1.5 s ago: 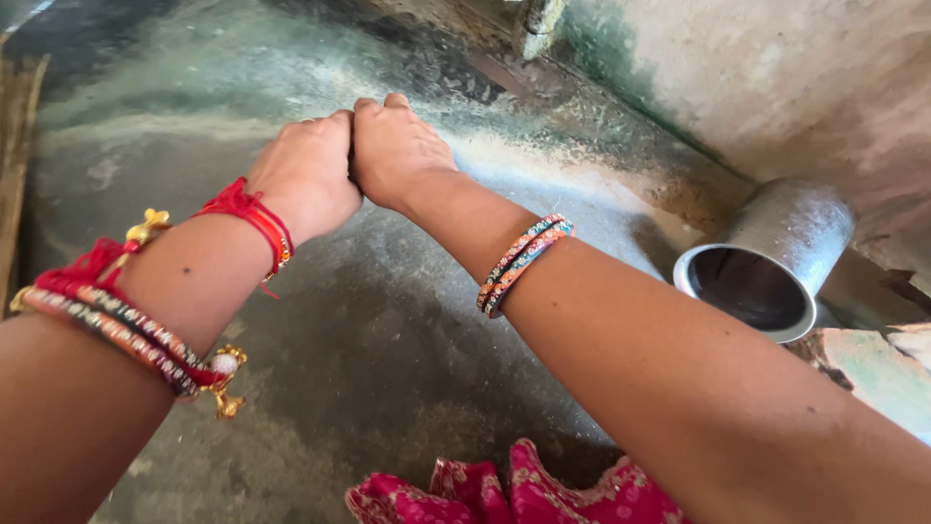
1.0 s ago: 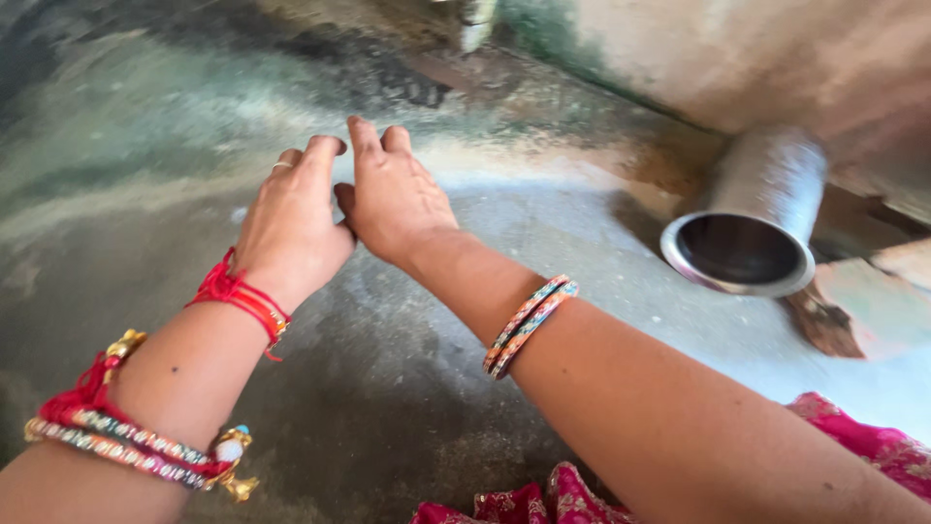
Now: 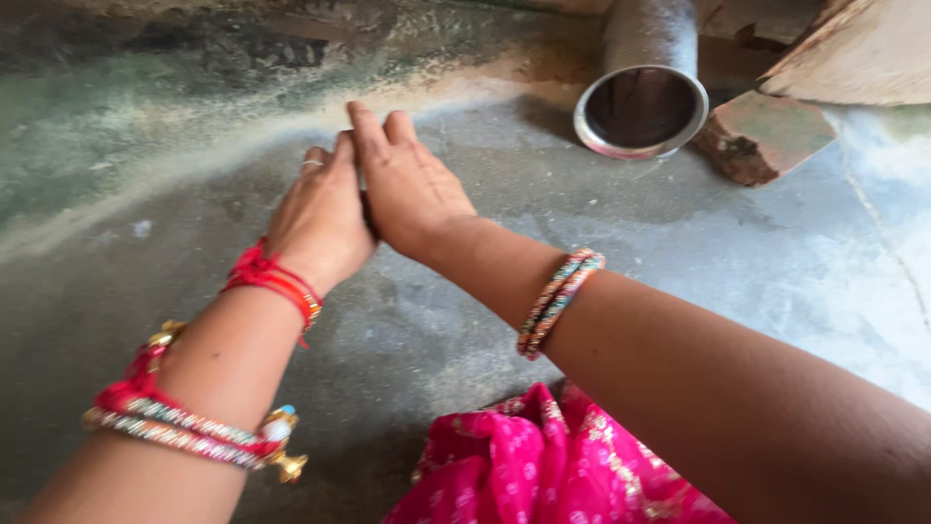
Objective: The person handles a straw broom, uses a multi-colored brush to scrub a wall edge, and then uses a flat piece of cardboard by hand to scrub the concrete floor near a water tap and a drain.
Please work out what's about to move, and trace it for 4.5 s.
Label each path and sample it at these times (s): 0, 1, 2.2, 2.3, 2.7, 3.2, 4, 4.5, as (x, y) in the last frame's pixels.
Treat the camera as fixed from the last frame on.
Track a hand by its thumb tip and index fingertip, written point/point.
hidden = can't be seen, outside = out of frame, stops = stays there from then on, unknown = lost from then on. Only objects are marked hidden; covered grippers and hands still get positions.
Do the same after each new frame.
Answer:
flat brown cardboard piece: hidden hidden (656, 399) (656, 399) (656, 399) (656, 399) (692, 398) (594, 357)
left hand: (368, 210)/(354, 151) (541, 256)/(520, 186) (389, 197)/(301, 153) (404, 187)/(347, 186) (491, 229)/(472, 221) (439, 215)/(422, 202) (660, 355)/(657, 343) (647, 328)/(640, 318)
right hand: (383, 184)/(362, 104) (535, 211)/(519, 126) (315, 151)/(249, 54) (313, 159)/(234, 54) (334, 210)/(210, 170) (309, 244)/(280, 228) (389, 254)/(310, 247) (377, 253)/(293, 242)

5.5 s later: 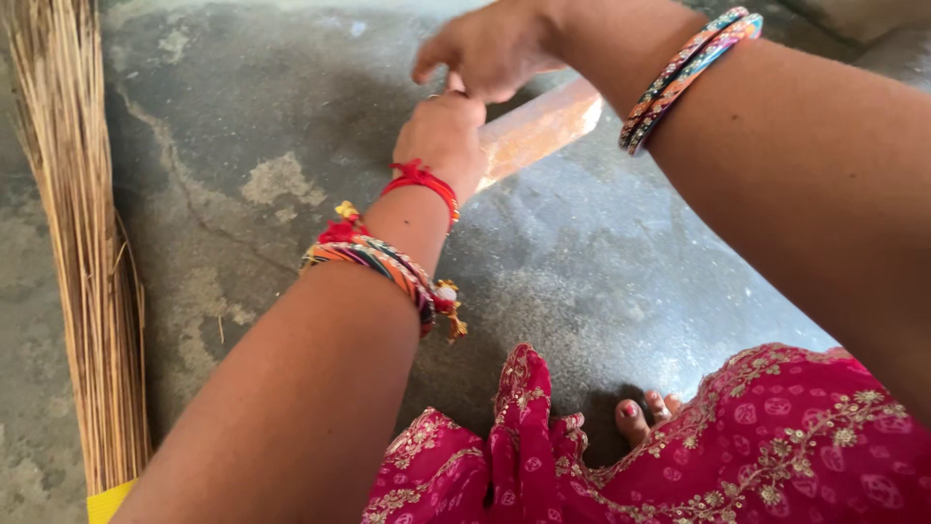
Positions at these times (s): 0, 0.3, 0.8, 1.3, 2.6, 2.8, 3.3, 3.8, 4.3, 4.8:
flat brown cardboard piece: (521, 137) (455, 127) (425, 84) (495, 34) outside outside outside outside outside outside
left hand: (467, 133)/(472, 115) (437, 128)/(433, 109) (406, 107)/(410, 115) (426, 101)/(427, 112) (443, 42)/(448, 54) (435, 20)/(438, 28) outside/(452, 6) outside outside outside
right hand: (479, 102)/(423, 79) (480, 128)/(469, 121) (458, 97)/(421, 98) (466, 79)/(445, 70) (476, 31)/outside (466, 18)/outside outside outside outside outside

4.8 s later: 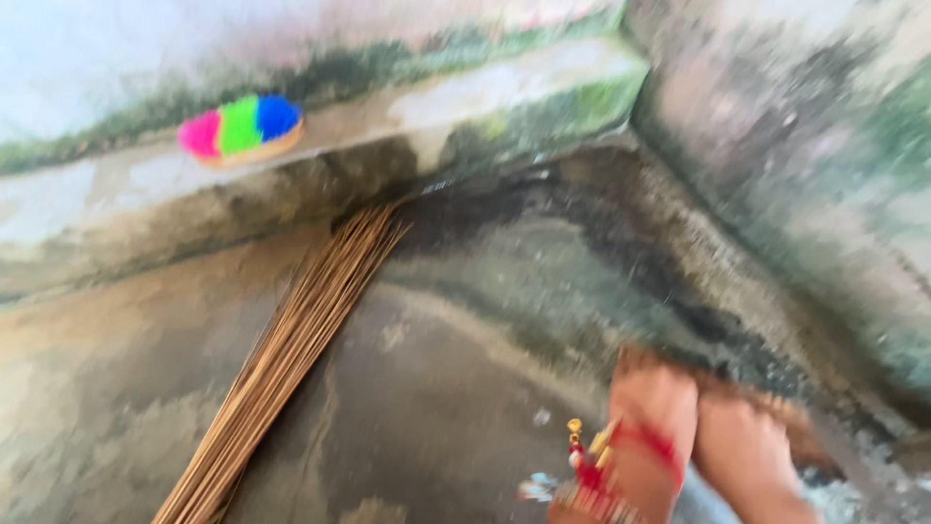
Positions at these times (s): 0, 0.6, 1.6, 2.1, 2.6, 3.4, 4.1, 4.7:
flat brown cardboard piece: (719, 396) (714, 392) (698, 345) (698, 320) (698, 311) (673, 305) (670, 286) (676, 295)
left hand: (677, 384)/(668, 372) (670, 382)/(666, 371) (663, 343)/(660, 329) (659, 320)/(659, 326) (657, 300)/(656, 306) (638, 301)/(639, 311) (630, 283)/(631, 293) (638, 280)/(636, 283)
right hand: (695, 411)/(701, 403) (684, 408)/(687, 390) (674, 368)/(681, 363) (670, 343)/(683, 342) (667, 327)/(678, 330) (641, 328)/(655, 325) (638, 315)/(655, 311) (645, 307)/(658, 309)

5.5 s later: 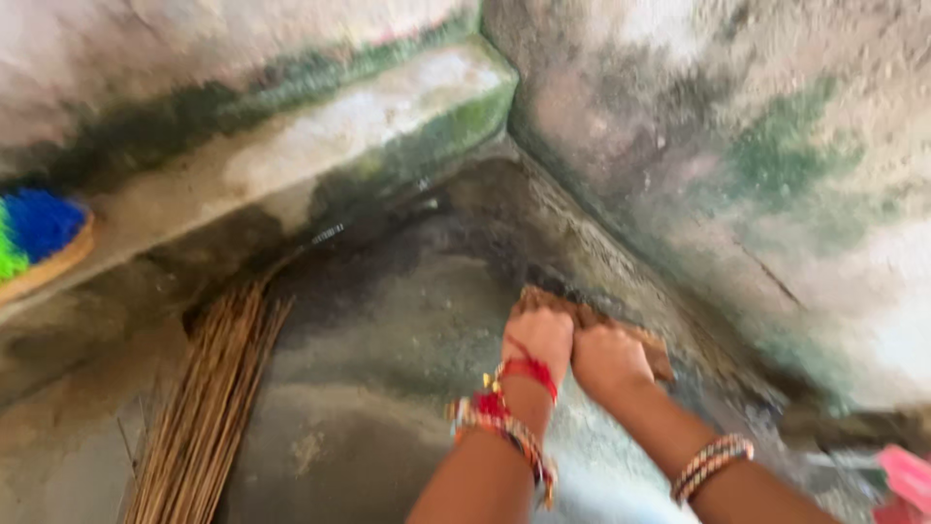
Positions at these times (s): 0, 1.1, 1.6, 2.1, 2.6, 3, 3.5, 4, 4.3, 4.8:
flat brown cardboard piece: (594, 323) (594, 316) (596, 300) (593, 290) (586, 293) (578, 283) (580, 291) (574, 287) (570, 282) (566, 261)
left hand: (559, 321)/(560, 322) (557, 312)/(558, 322) (560, 296)/(560, 303) (555, 284)/(553, 288) (549, 285)/(548, 292) (545, 282)/(545, 289) (540, 291)/(540, 298) (537, 291)/(537, 300) (535, 274)/(534, 284) (529, 257)/(529, 266)
right hand: (582, 345)/(587, 342) (579, 334)/(582, 337) (580, 320)/(586, 324) (577, 310)/(583, 314) (569, 309)/(574, 309) (565, 306)/(568, 309) (562, 313)/(563, 310) (558, 308)/(557, 302) (558, 291)/(558, 292) (551, 279)/(552, 283)

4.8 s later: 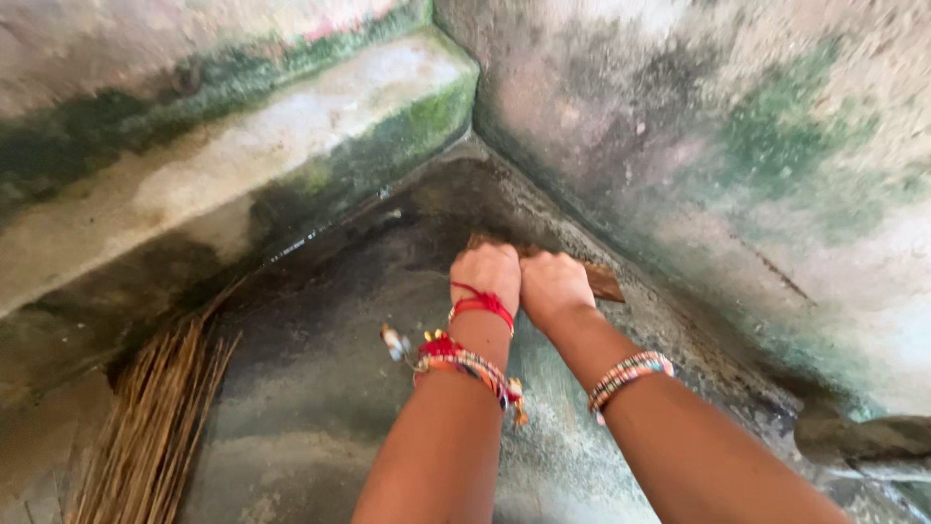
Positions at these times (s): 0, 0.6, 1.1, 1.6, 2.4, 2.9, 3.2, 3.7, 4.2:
flat brown cardboard piece: (544, 261) (543, 269) (534, 249) (530, 252) (522, 257) (510, 247) (496, 232) (493, 239) (490, 232)
left hand: (503, 260)/(504, 269) (504, 269)/(505, 275) (494, 258)/(496, 266) (491, 251)/(492, 261) (481, 260)/(484, 267) (476, 241)/(477, 250) (463, 238)/(466, 250) (456, 244)/(460, 255) (450, 234)/(453, 243)
right hand: (530, 282)/(531, 286) (526, 286)/(528, 289) (522, 280)/(525, 284) (514, 269)/(517, 274) (506, 272)/(509, 275) (501, 266)/(506, 267) (488, 256)/(494, 260) (481, 258)/(486, 261) (475, 250)/(480, 251)

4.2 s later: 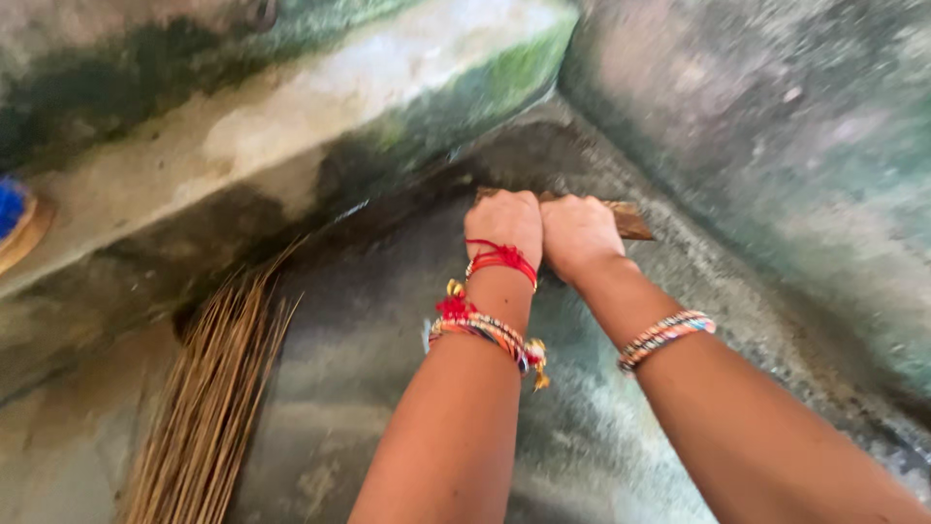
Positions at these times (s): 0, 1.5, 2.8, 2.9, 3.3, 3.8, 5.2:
flat brown cardboard piece: (564, 208) (545, 188) (511, 216) (508, 242) (494, 232) (485, 273) (469, 279)
left hand: (520, 207)/(521, 217) (512, 192)/(517, 197) (465, 215)/(470, 222) (465, 242)/(471, 249) (445, 236)/(453, 244) (450, 280)/(457, 289) (438, 276)/(443, 280)
right hand: (546, 227)/(550, 228) (531, 215)/(540, 212) (494, 236)/(503, 233) (492, 257)/(502, 258) (474, 254)/(485, 254) (478, 292)/(486, 293) (466, 294)/(475, 285)

